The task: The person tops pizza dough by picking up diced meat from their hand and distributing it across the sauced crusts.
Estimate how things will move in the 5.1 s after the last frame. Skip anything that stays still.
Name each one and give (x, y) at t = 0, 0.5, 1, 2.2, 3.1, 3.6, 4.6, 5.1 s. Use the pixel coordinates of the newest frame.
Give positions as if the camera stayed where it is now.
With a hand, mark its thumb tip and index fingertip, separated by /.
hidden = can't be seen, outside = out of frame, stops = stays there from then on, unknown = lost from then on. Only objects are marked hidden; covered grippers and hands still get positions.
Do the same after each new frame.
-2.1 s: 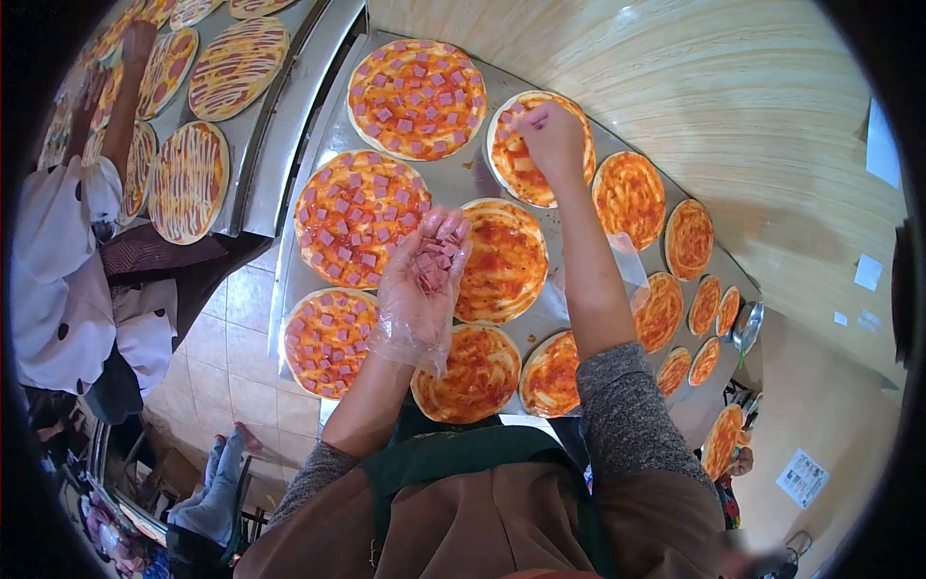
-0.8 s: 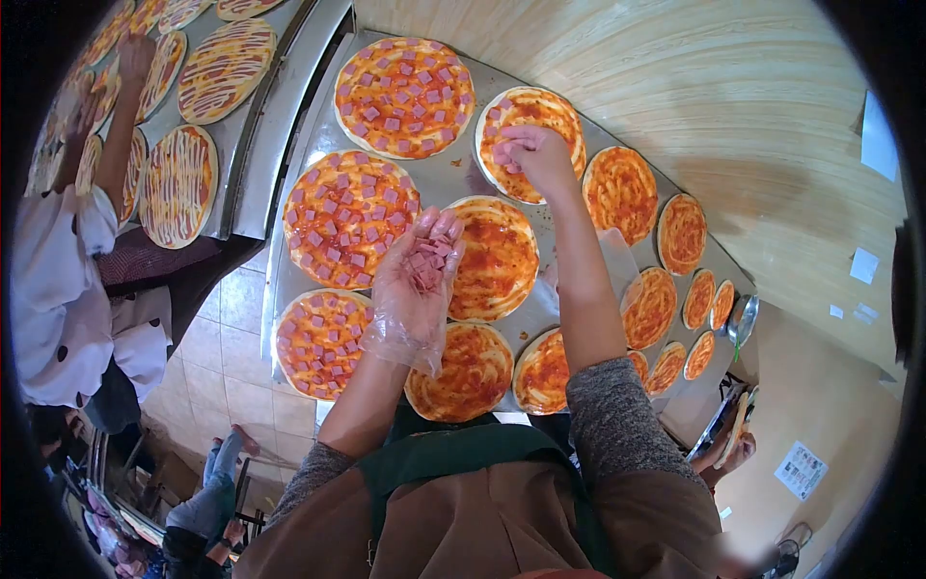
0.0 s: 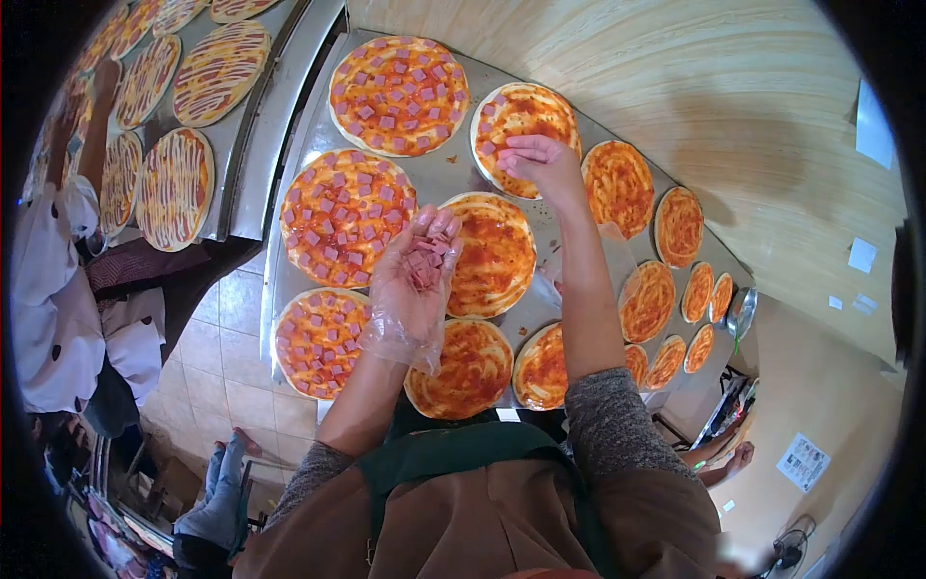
handful of diced pink meat: (424, 262) (431, 261) (440, 257) (488, 271) (464, 259) (463, 261) (473, 264) (473, 264)
left hand: (405, 230)/(430, 212) (414, 229)/(435, 211) (422, 227)/(446, 210) (491, 234)/(501, 218) (461, 235)/(464, 219) (459, 234)/(463, 220) (471, 237)/(471, 224) (471, 237)/(474, 223)
right hand: (509, 155)/(506, 146) (499, 167)/(506, 161) (521, 174)/(527, 171) (511, 246)/(518, 231) (536, 208)/(530, 200) (537, 186)/(543, 180) (551, 187)/(552, 180) (570, 184)/(565, 179)

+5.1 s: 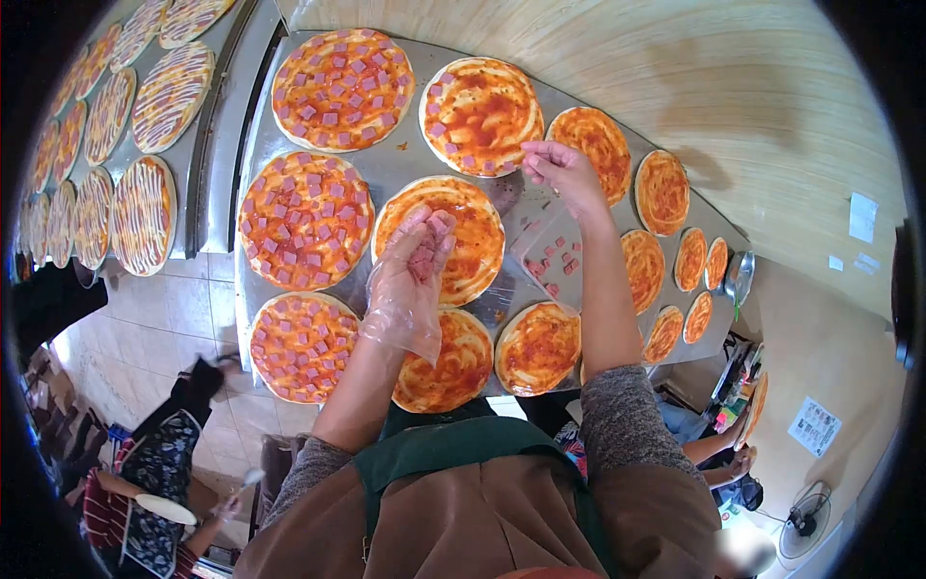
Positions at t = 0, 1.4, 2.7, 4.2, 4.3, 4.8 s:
handful of diced pink meat: (425, 253) (414, 244) (180, 251) (228, 239) (212, 237) (98, 222)
left hand: (419, 225)/(424, 210) (402, 212)/(415, 199) (164, 237)/(168, 224) (209, 215)/(217, 198) (193, 218)/(197, 201) (88, 211)/(87, 200)
right hand: (529, 157)/(524, 152) (548, 139)/(544, 133) (542, 122)/(543, 123) (548, 91)/(550, 86) (545, 91)/(547, 87) (541, 84)/(543, 84)

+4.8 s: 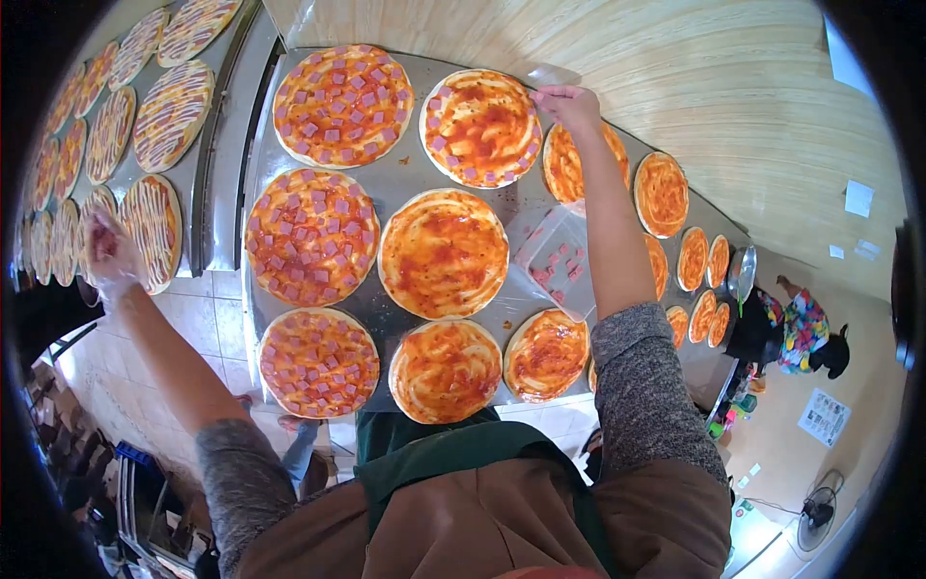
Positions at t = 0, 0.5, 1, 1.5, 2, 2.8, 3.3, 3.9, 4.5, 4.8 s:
handful of diced pink meat: (103, 240) (296, 265) (331, 268) (355, 260) (379, 242) (384, 231) (374, 234) stops
left hand: (93, 230)/(91, 219) (280, 238)/(291, 221) (312, 238)/(327, 221) (335, 231)/(352, 213) (361, 207)/(381, 187) (366, 202)/(389, 180) (351, 206)/(376, 187) (348, 212)/(371, 191) unknown
right hand: (536, 94)/(538, 94) (528, 96)/(533, 100) (533, 111)/(541, 112) (534, 111)/(543, 120) (502, 108)/(510, 118) (441, 143)/(430, 145) (457, 81)/(471, 84) (460, 73)/(462, 72) (477, 74)/(488, 76) (484, 71)/(490, 72)

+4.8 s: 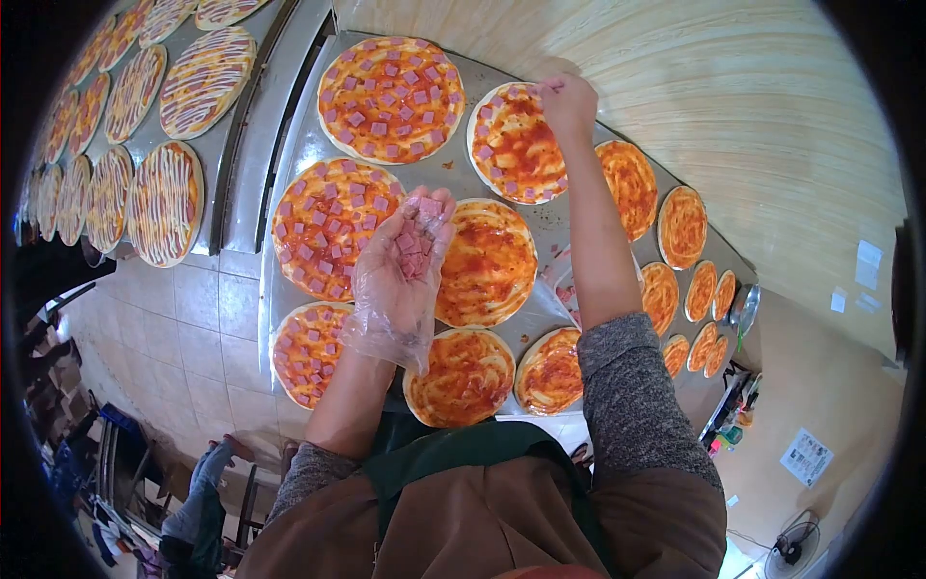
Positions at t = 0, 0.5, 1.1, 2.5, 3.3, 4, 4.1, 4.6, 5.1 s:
handful of diced pink meat: (415, 243) (414, 243) (427, 239) (459, 249) (460, 247) (455, 242) (452, 235) (462, 243) (462, 246)
left hand: (397, 214)/(419, 194) (396, 216)/(419, 195) (413, 204)/(437, 185) (449, 210)/(476, 194) (446, 209)/(476, 193) (418, 206)/(461, 184) (418, 209)/(461, 182) (432, 217)/(467, 191) (439, 220)/(466, 205)
right hand: (537, 87)/(542, 88) (567, 85)/(562, 81) (551, 93)/(558, 95) (586, 114)/(582, 114) (568, 104)/(571, 104) (495, 184)/(497, 172) (469, 257)/(470, 235) (479, 255)/(476, 242) (505, 244)/(490, 241)

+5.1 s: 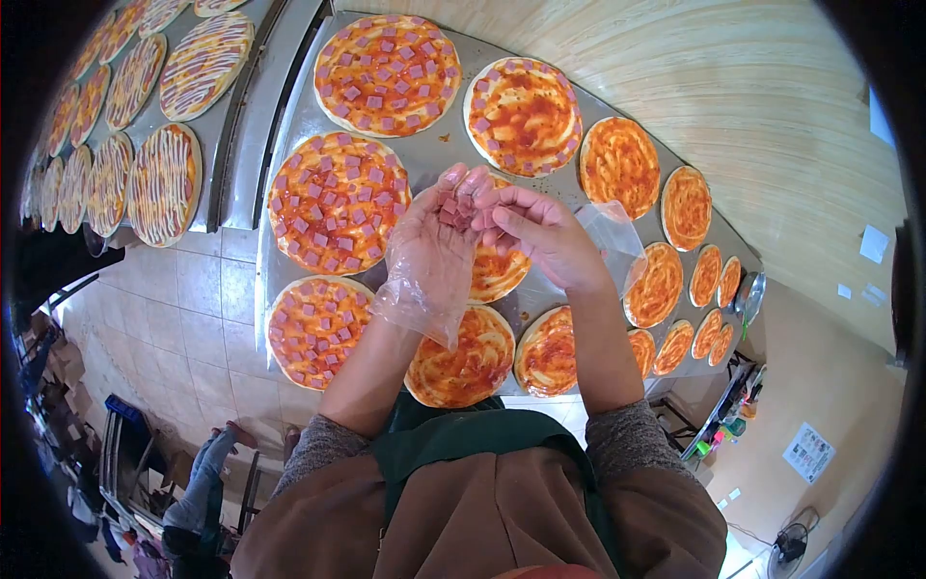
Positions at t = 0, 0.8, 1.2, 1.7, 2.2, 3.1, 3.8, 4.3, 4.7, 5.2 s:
handful of diced pink meat: (456, 213) (432, 207) (430, 207) (437, 206) (438, 206) (424, 219) stops
left hand: (431, 186)/(460, 171) (403, 185)/(433, 168) (402, 184)/(431, 168) (411, 184)/(437, 168) (412, 185)/(439, 168) (400, 194)/(424, 180) (396, 198)/(423, 181) stops
right hand: (499, 208)/(483, 206) (503, 96)/(509, 98) (503, 94)/(513, 94) (505, 100)/(507, 100) (514, 99)/(518, 98) (514, 110)/(505, 107) (507, 119)/(506, 111) (510, 111)/(510, 107) (505, 124)/(515, 119) (524, 130)/(518, 121)

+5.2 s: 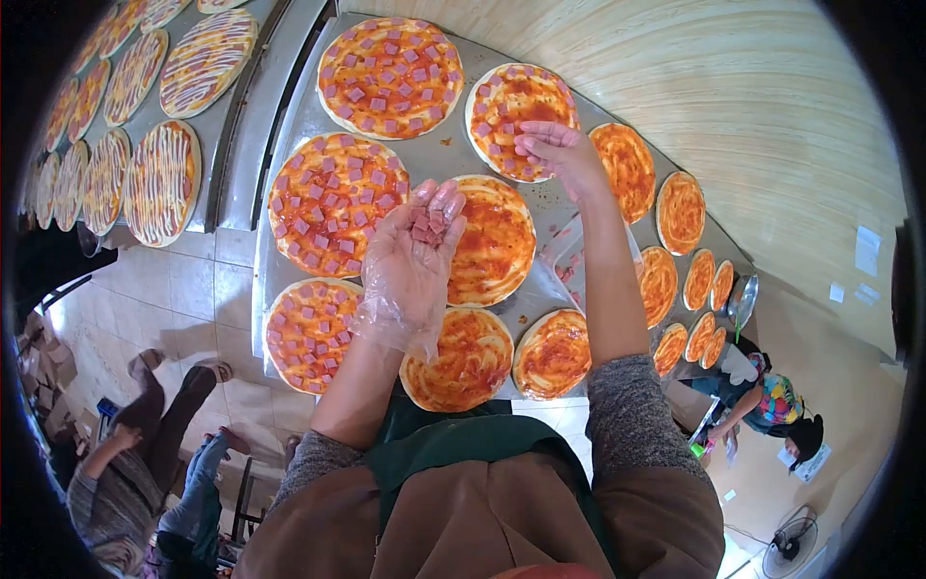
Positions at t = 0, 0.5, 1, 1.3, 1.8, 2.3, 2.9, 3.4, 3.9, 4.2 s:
handful of diced pink meat: (428, 226) (432, 227) (433, 227) (437, 226) (448, 227) (451, 227) (455, 226) (465, 219) (482, 209) (496, 223)
left hand: (404, 205)/(430, 188) (407, 204)/(432, 189) (407, 205)/(433, 188) (412, 203)/(438, 188) (423, 204)/(448, 188) (426, 205)/(452, 189) (431, 203)/(456, 187) (442, 195)/(468, 181) (467, 187)/(490, 170) (484, 195)/(499, 181)
right hand: (526, 135)/(520, 126) (525, 148)/(518, 141) (515, 146)/(525, 150) (531, 144)/(538, 142) (536, 155)/(542, 154) (570, 149)/(567, 139) (567, 143)/(567, 139) (565, 131)/(571, 125) (494, 222)/(497, 193) (512, 213)/(506, 195)

